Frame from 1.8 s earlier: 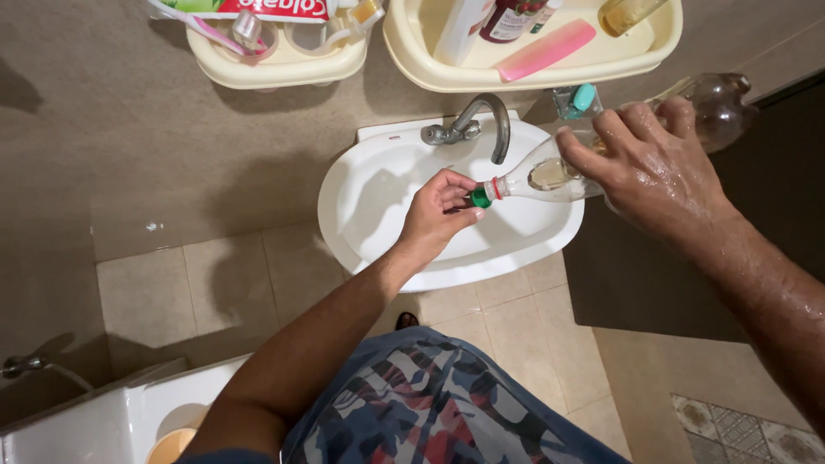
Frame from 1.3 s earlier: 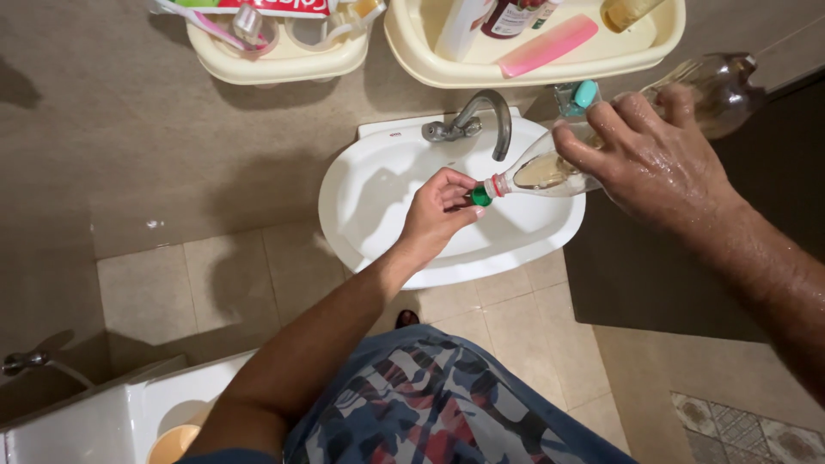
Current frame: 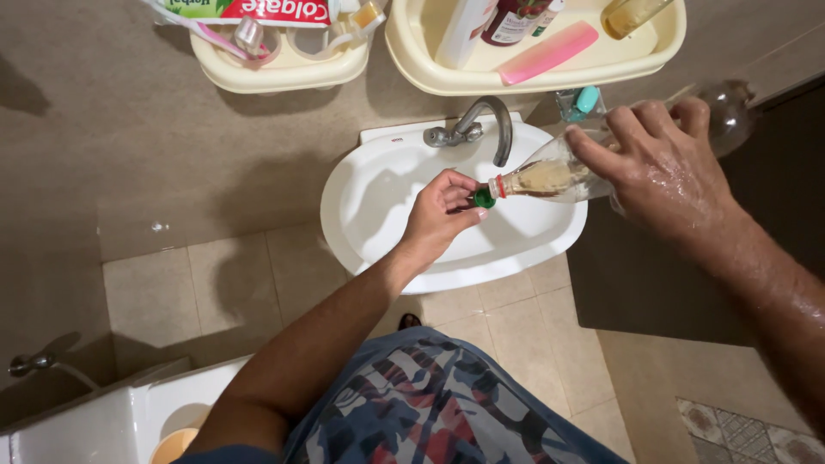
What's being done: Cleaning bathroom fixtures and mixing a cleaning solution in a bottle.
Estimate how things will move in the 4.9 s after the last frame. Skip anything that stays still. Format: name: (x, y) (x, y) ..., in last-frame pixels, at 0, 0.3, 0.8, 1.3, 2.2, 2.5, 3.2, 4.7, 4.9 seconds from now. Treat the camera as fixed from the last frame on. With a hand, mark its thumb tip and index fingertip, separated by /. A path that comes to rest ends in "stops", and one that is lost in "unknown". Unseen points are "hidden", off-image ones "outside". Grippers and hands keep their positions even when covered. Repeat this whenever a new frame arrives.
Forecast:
clear plastic bottle with red neck ring: (621, 148) (563, 180) (519, 215) (533, 232) (557, 229) (567, 233) (595, 296) (539, 279) (553, 280)
green bottle cap: (483, 197) (464, 186) (452, 195) (391, 165) (393, 196) (450, 205) (532, 169) (562, 181) (553, 177)
left hand: (484, 215)/(477, 190) (466, 206)/(456, 179) (451, 213)/(440, 189) (393, 180)/(389, 156) (388, 211)/(394, 187) (446, 216)/(453, 196) (519, 168)/(537, 165) (549, 190)/(572, 178) (550, 189)/(563, 172)
right hand: (619, 167)/(573, 134) (573, 199)/(559, 148) (520, 236)/(522, 191) (528, 251)/(539, 209) (550, 246)/(564, 207) (557, 247)/(576, 211) (584, 310)/(609, 277) (525, 295)/(550, 263) (534, 291)/(564, 263)

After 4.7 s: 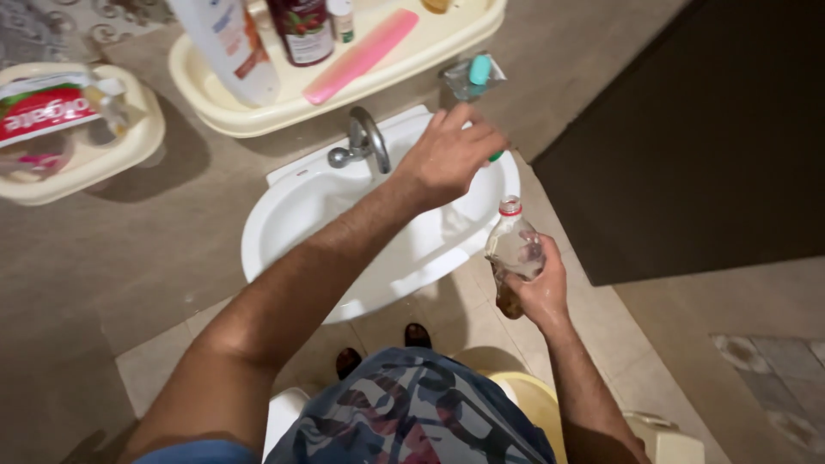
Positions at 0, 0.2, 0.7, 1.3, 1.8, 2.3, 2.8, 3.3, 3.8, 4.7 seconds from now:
clear plastic bottle with red neck ring: (514, 255) (529, 254) (550, 265) (539, 251) (504, 249) (481, 254) (432, 265) (442, 264) (449, 265) (482, 246)
green bottle cap: (495, 155) (488, 152) (462, 184) (442, 208) (477, 189) (452, 215) (404, 221) (414, 215) (426, 220) (461, 206)
left hand: (485, 165)/(504, 149) (488, 164)/(496, 144) (428, 239)/(418, 233) (441, 216)/(440, 204) (473, 196)/(482, 174) (452, 227)/(462, 203) (399, 232)/(413, 210) (402, 224)/(416, 212) (417, 226)/(425, 212) (459, 219)/(464, 192)
right hand: (503, 273)/(524, 237) (510, 268)/(537, 234) (532, 281)/(561, 248) (526, 267)/(551, 233) (497, 268)/(512, 232) (484, 280)/(494, 237) (426, 290)/(436, 246) (434, 286)/(455, 247) (442, 287)/(462, 248) (482, 271)/(497, 230)

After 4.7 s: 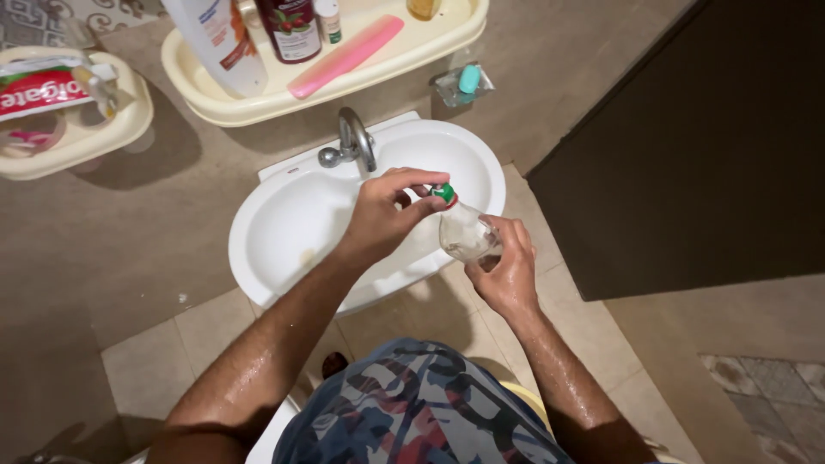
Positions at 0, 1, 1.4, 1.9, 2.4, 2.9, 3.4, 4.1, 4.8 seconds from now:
clear plastic bottle with red neck ring: (469, 236) (467, 228) (462, 231) (464, 248) (465, 224) (469, 227) (459, 227) (459, 233) (454, 248)
green bottle cap: (443, 192) (439, 187) (435, 185) (440, 202) (440, 191) (440, 181) (425, 181) (431, 183) (424, 204)
left hand: (441, 205)/(446, 178) (437, 197)/(452, 177) (442, 193)/(437, 171) (437, 211)/(447, 196) (426, 172)/(415, 160) (434, 188)/(439, 168) (428, 192)/(423, 173) (414, 188)/(427, 174) (413, 183)/(435, 173)
right hand: (470, 260)/(483, 219) (470, 255)/(485, 213) (465, 259)/(479, 214) (462, 273)/(462, 224) (468, 253)/(481, 208) (469, 254)/(480, 213) (462, 255)/(473, 210) (459, 261)/(470, 216) (450, 274)/(456, 225)

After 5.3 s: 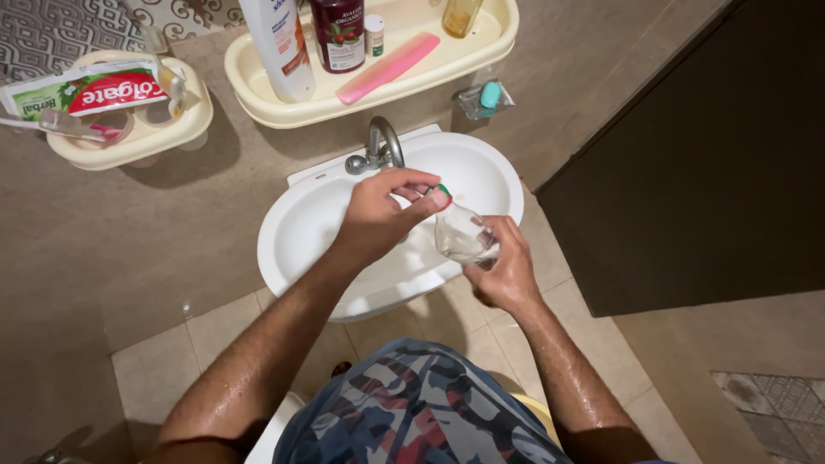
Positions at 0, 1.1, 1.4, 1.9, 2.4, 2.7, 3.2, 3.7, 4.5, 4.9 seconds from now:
clear plastic bottle with red neck ring: (465, 237) (474, 238) (468, 240) (430, 237) (273, 314) (242, 397) outside outside outside hidden
green bottle cap: (442, 192) (432, 200) (424, 209) (380, 214) hidden hidden hidden hidden outside hidden
left hand: (437, 199)/(441, 182) (450, 218)/(443, 193) (432, 219)/(423, 211) (368, 237)/(383, 217) (203, 340)/(203, 346) (198, 446)/(195, 461) outside outside outside (401, 322)/(406, 308)
right hand: (468, 263)/(476, 222) (483, 267)/(485, 222) (482, 268)/(476, 226) (450, 260)/(414, 228) (309, 309)/(270, 291) (269, 385)/(223, 402) outside (255, 397)/(233, 399) (291, 343)/(271, 340) (482, 256)/(478, 251)

